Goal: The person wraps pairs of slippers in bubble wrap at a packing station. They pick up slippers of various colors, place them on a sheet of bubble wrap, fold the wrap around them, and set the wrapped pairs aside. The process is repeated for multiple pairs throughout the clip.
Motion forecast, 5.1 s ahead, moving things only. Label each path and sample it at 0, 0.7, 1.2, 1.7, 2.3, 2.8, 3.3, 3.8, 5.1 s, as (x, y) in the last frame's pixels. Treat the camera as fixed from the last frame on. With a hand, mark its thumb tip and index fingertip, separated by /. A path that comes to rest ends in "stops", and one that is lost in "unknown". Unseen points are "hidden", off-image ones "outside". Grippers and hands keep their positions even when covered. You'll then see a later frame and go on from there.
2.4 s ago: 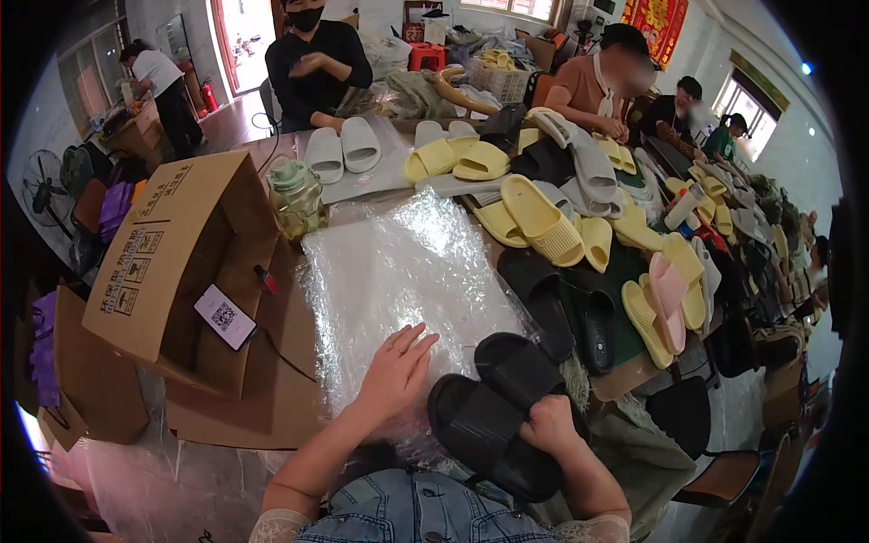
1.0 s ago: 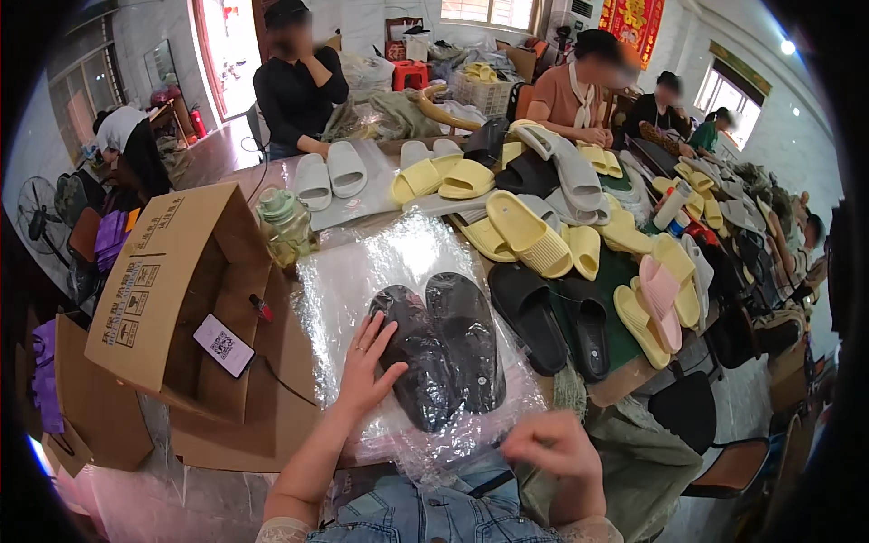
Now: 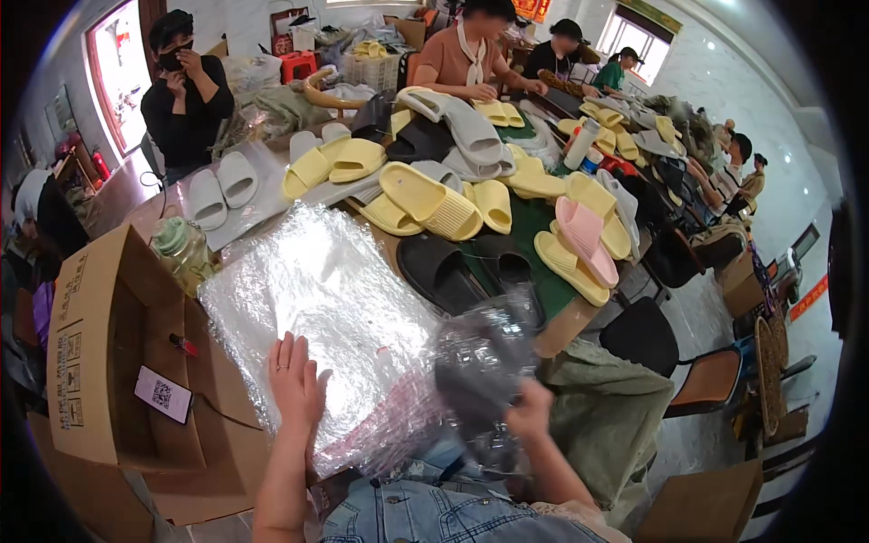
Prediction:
pair of black slippers: (486, 373) (537, 421) hidden hidden hidden hidden hidden hidden hidden
pair of black slippers: (468, 276) (468, 276) (470, 278) (453, 280) (493, 310) (382, 361) (453, 344) (469, 383) (406, 349)
clear plastic bag: (485, 369) (537, 418) hidden hidden hidden hidden hidden hidden hidden
left hand: (311, 362)/(301, 341) (307, 363)/(300, 344) (313, 361)/(305, 344) (316, 362)/(304, 343) (378, 409)/(359, 367) (364, 414)/(355, 380) (362, 404)/(358, 376) (373, 389)/(358, 360) (335, 376)/(338, 369)
right hand: (502, 397)/(509, 390) (551, 405)/(562, 405) (502, 296)/(523, 284) (458, 264)/(476, 264) (527, 311)/(534, 288) (386, 360)/(409, 353) (471, 342)/(469, 334) (492, 372)/(491, 356) (431, 370)/(434, 335)

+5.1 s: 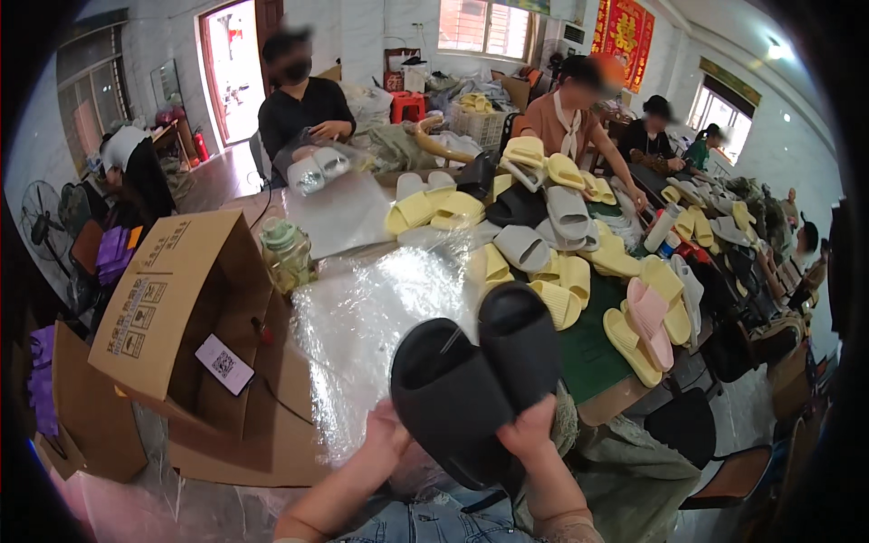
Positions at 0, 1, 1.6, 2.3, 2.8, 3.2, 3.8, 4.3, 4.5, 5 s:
pair of black slippers: (478, 380) (469, 384) (485, 408) (499, 411) (527, 424) (536, 452) (488, 464) (485, 426) (466, 426) (427, 359)
clear plastic bag: (387, 360) (388, 344) (373, 349) (378, 347) (395, 361) (395, 360) (397, 366) (398, 364) (402, 364) (410, 362)
left hand: (398, 396)/(402, 392) (393, 468)/(398, 437) (364, 401)/(365, 390) (416, 427)/(409, 373) (406, 397)/(405, 378) (428, 395)/(430, 385) (410, 398)/(404, 394) (457, 400)/(459, 391) (459, 416)/(468, 405) (461, 460)/(473, 448)
right hand: (489, 409)/(500, 379) (455, 393)/(471, 391) (484, 414)/(498, 418) (508, 423)/(516, 410) (536, 435)/(544, 413) (531, 448)/(526, 419) (502, 459)/(487, 435) (488, 428)/(506, 427) (467, 425)/(486, 423) (422, 358)/(438, 360)

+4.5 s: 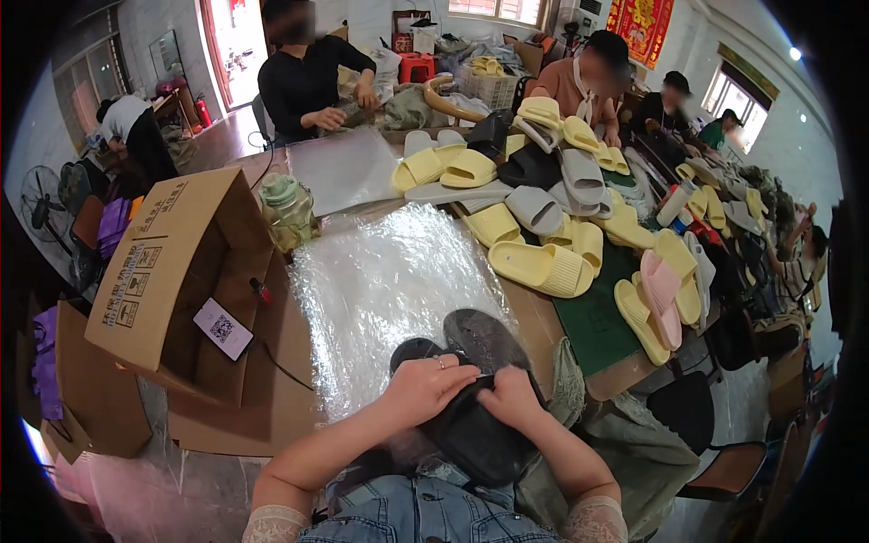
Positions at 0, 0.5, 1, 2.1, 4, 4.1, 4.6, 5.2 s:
pair of black slippers: (471, 394) (433, 321) (434, 335) (640, 414) hidden hidden hidden hidden
pair of yellow slippers: (654, 304) (654, 304) (654, 304) (654, 304) (592, 235) (553, 235) (532, 271) (532, 276)
pair of pink slippers: (661, 297) (661, 297) (661, 297) (661, 297) (554, 279) (500, 283) (460, 313) (460, 313)
clear plastic bag: (407, 326) (417, 323) (416, 336) (641, 408) hidden hidden hidden hidden
left hand: (466, 383)/(475, 371) (467, 431)/(479, 418) (400, 348)/(386, 315) (396, 356)/(381, 324) (396, 361)/(379, 329) (397, 358)/(380, 327) stops
right hand: (472, 392)/(492, 391) (428, 320)/(446, 323) (504, 415)/(504, 422) (628, 439)/(629, 436) (586, 265)/(594, 253) (527, 266)/(539, 248) (542, 279)/(550, 266) (513, 282)/(541, 268)

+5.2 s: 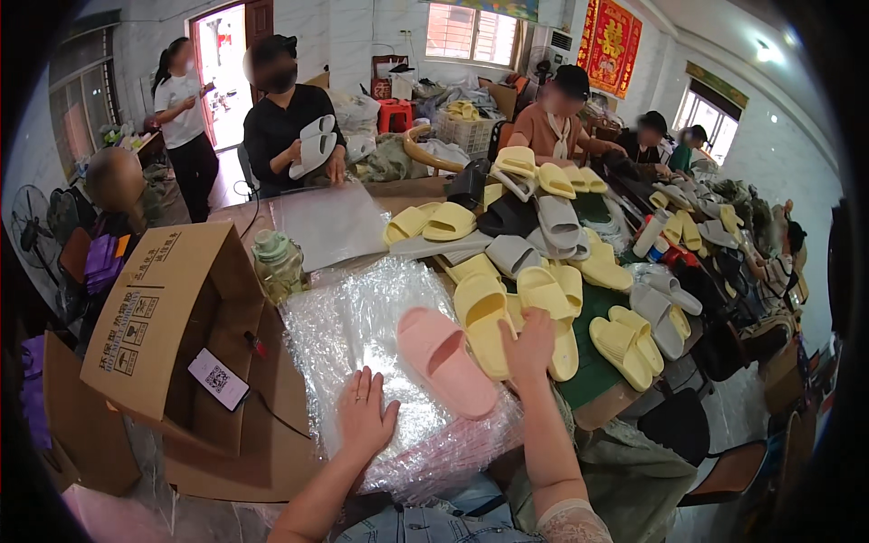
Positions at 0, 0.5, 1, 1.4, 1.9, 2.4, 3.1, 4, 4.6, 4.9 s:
pair of yellow slippers: (516, 322) (503, 316) (485, 345) (477, 354) (505, 350) (549, 367) (546, 431) (515, 432) (458, 357) (467, 363)
left hand: (395, 404)/(377, 377) (395, 404)/(377, 377) (396, 407)/(378, 379) (397, 405)/(376, 377) (396, 405)/(379, 379) (420, 446)/(417, 411) (418, 424)/(406, 395) (351, 368)/(357, 364) (431, 451)/(441, 441) (415, 477)/(425, 447)
right hand: (498, 329)/(524, 314) (488, 313)/(515, 300) (487, 324)/(487, 328) (464, 344)/(464, 349) (508, 348)/(518, 347) (552, 366)/(550, 357) (551, 423)/(542, 411) (523, 439)/(523, 418) (473, 372)/(479, 359) (481, 370)/(489, 366)

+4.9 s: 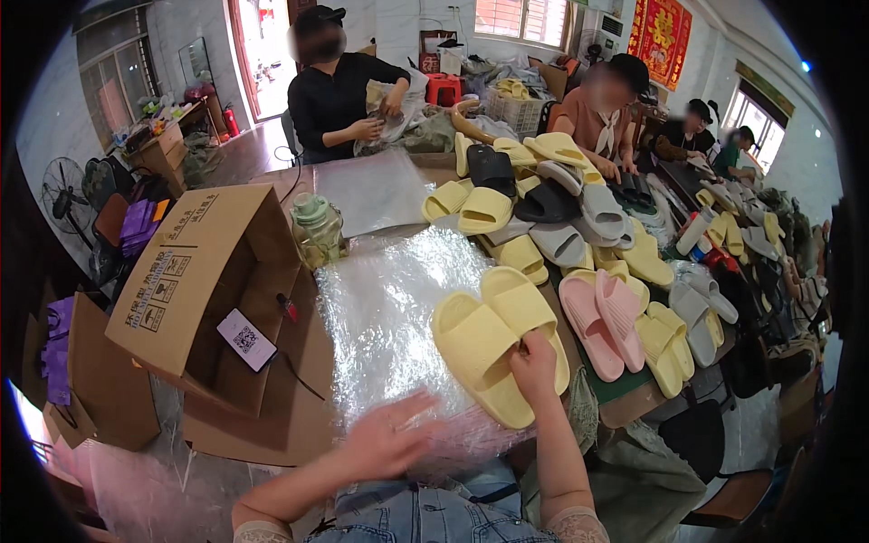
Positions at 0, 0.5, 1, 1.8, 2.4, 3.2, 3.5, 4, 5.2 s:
pair of yellow slippers: (500, 342) (544, 392) (507, 427) (466, 388) (457, 351) (466, 360) (520, 409) (593, 502) hidden
pair of pink slippers: (600, 322) (600, 322) (600, 322) (600, 322) (600, 322) (600, 322) (600, 322) (600, 322) (559, 319)
clear plastic bag: (414, 342) (418, 344) (425, 338) (433, 344) (440, 349) (468, 356) (524, 404) (594, 500) hidden
left hand: (432, 455)/(446, 425) (440, 394)/(438, 369) (446, 365)/(449, 354) (490, 427)/(498, 415) (417, 370)/(403, 334) (410, 377)/(386, 338) (410, 377)/(385, 340) (412, 376)/(391, 342) (419, 379)/(397, 348)
right hand: (513, 351)/(522, 348) (548, 399)/(556, 378) (514, 445)/(522, 439) (468, 400)/(481, 391) (480, 461)/(475, 438) (466, 357)/(479, 362) (534, 418)/(541, 411) (605, 492)/(600, 489) (515, 333)/(521, 336)

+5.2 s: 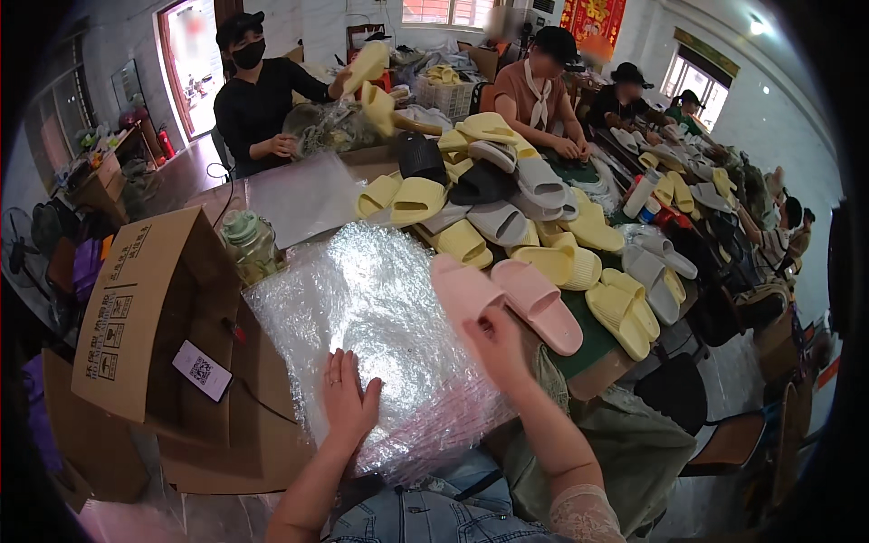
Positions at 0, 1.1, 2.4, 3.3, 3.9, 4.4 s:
pair of pink slippers: (505, 304) (455, 326) (445, 375) (516, 411) (486, 405) (434, 360)
clear plastic bag: (373, 346) (373, 346) (367, 344) (372, 348) (315, 278) (362, 348)
left hand: (376, 383)/(349, 355) (380, 382)/(352, 356) (405, 417)/(396, 381) (398, 388)/(399, 374) (332, 371)/(321, 352) (408, 437)/(415, 422)
right hand: (465, 322)/(472, 325) (466, 322)/(466, 320) (459, 378)/(457, 365) (536, 407)/(523, 391) (498, 417)/(492, 396) (450, 364)/(438, 352)

